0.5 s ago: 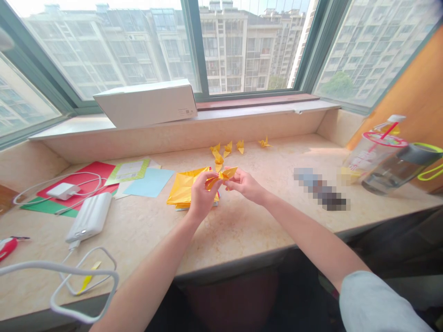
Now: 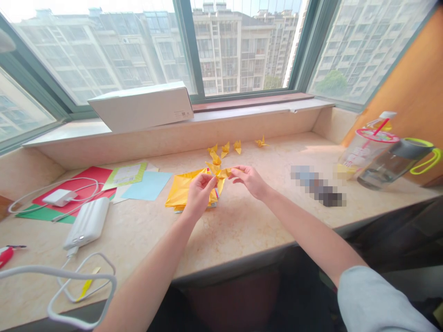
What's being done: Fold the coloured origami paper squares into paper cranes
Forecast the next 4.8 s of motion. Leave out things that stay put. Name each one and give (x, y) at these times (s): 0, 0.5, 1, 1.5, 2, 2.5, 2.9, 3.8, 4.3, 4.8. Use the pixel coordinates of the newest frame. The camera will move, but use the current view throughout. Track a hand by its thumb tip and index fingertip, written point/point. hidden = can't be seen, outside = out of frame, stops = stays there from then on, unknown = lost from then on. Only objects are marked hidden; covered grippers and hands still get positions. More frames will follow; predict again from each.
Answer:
left hand: (218, 178)/(215, 182) (216, 178)/(213, 182) (220, 181)/(217, 184) (216, 178)/(216, 182) (213, 176)/(205, 178) (224, 184)/(217, 178) (221, 182)/(217, 180) stops
right hand: (230, 172)/(227, 172) (227, 178)/(224, 175) (229, 173)/(224, 176) (231, 176)/(224, 174) (229, 178)/(222, 179) (225, 184)/(218, 179) (227, 182)/(220, 178) (225, 178)/(223, 177) (225, 179)/(221, 177) (224, 184)/(220, 181)

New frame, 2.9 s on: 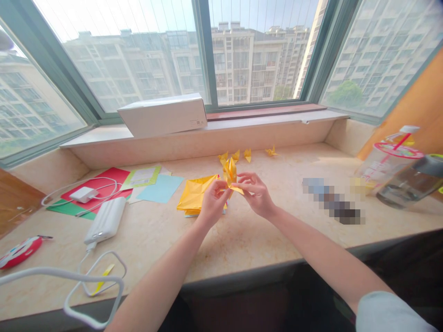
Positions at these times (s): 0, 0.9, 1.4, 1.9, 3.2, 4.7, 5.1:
yellow origami paper crane: (231, 177) (229, 176) (231, 181) (230, 178) (232, 183) (230, 187) (232, 189)

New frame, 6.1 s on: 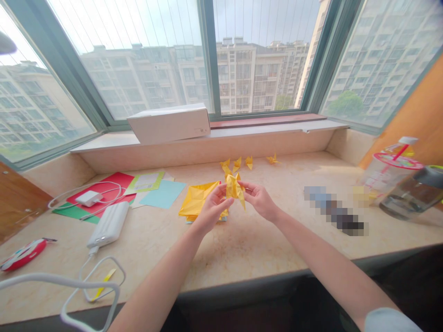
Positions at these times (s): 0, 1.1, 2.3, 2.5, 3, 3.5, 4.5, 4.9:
yellow origami paper crane: (234, 189) (231, 191) (228, 194) (229, 196) (229, 197) (227, 194) (223, 194) (223, 193)
left hand: (235, 199)/(234, 188) (227, 191)/(225, 191) (228, 195)/(231, 192) (230, 196)/(232, 195) (229, 195)/(230, 197) (229, 194)/(230, 195) stops
right hand: (239, 194)/(234, 184) (237, 195)/(235, 196) (234, 200)/(235, 188) (236, 199)/(233, 193) (238, 196)/(233, 192) (236, 196)/(233, 196) (238, 199)/(234, 188) (236, 199)/(234, 196)

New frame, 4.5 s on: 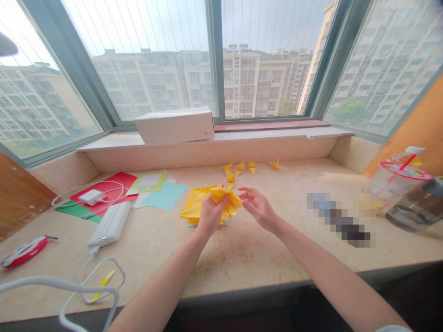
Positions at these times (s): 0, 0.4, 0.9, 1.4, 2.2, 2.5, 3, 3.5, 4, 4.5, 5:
yellow origami paper crane: (226, 197) (226, 197) (231, 199) (228, 199) (225, 199) (224, 201) (233, 200) (240, 200) (248, 204) (249, 203) (241, 189)
left hand: (230, 195)/(229, 194) (232, 196)/(230, 197) (239, 206)/(238, 198) (236, 201)/(234, 193) (231, 200)/(230, 202) (234, 204)/(232, 207) (233, 200)/(233, 205) (240, 210)/(240, 206) (241, 216)/(243, 217) (243, 215)/(241, 219) (234, 198)/(234, 198)
right hand: (241, 203)/(237, 192) (239, 204)/(237, 200) (247, 195)/(243, 194) (243, 198)/(239, 198) (238, 204)/(240, 197) (236, 207)/(238, 197) (246, 200)/(241, 194) (249, 188)/(247, 193) (258, 182)/(255, 190) (262, 178)/(261, 184) (248, 190)/(244, 191)

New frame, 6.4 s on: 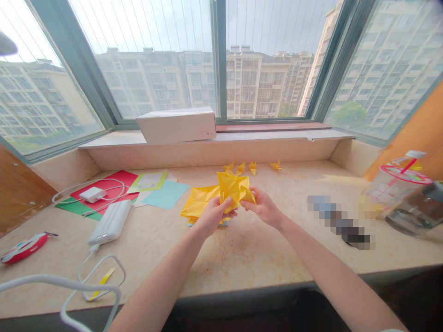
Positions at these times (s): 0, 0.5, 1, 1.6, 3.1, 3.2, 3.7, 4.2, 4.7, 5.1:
yellow origami paper crane: (235, 190) (233, 192) (238, 187) (230, 203) (209, 205) (210, 204) (211, 204) (210, 203) (209, 201) (207, 197)
yellow origami paper crane: (232, 179) (232, 179) (232, 179) (232, 179) (232, 179) (232, 179) (232, 179) (232, 179) (234, 177) (237, 202)
left hand: (235, 199)/(236, 202) (239, 203)/(235, 204) (239, 205)/(235, 206) (223, 193)/(222, 202) (215, 202)/(213, 203) (218, 202)/(218, 199) (220, 202)/(223, 193) (226, 202)/(225, 193) (224, 199)/(224, 196) (237, 203)/(237, 199)
right hand: (242, 203)/(243, 196) (241, 206)/(242, 198) (250, 190)/(246, 199) (245, 198)/(239, 199) (249, 191)/(246, 200) (249, 191)/(246, 201) (243, 198)/(242, 207) (244, 191)/(242, 194) (236, 177)/(235, 179) (240, 199)/(240, 203)

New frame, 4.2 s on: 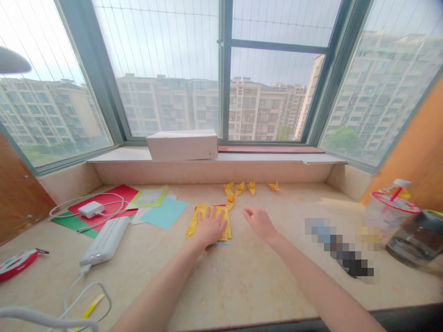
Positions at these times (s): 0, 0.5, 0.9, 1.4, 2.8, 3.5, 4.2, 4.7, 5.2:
yellow origami paper crane: (230, 196) (234, 196) (238, 223) (239, 216) (235, 217) (236, 217) (240, 215) (235, 218) (235, 219)
left hand: (225, 221)/(224, 211) (224, 218)/(224, 215) (237, 223)/(237, 219) (233, 219)/(235, 220) (236, 218)/(238, 211) (239, 222)/(238, 213) (240, 223)/(238, 212) (241, 224)/(238, 215) (237, 218)/(236, 215)
right hand: (244, 211)/(241, 213) (236, 195)/(235, 198) (240, 219)/(240, 223) (246, 212)/(244, 215) (244, 216)/(242, 214) (242, 219)/(240, 219) (247, 215)/(246, 217) (244, 219)/(240, 218) (246, 219)/(242, 218)

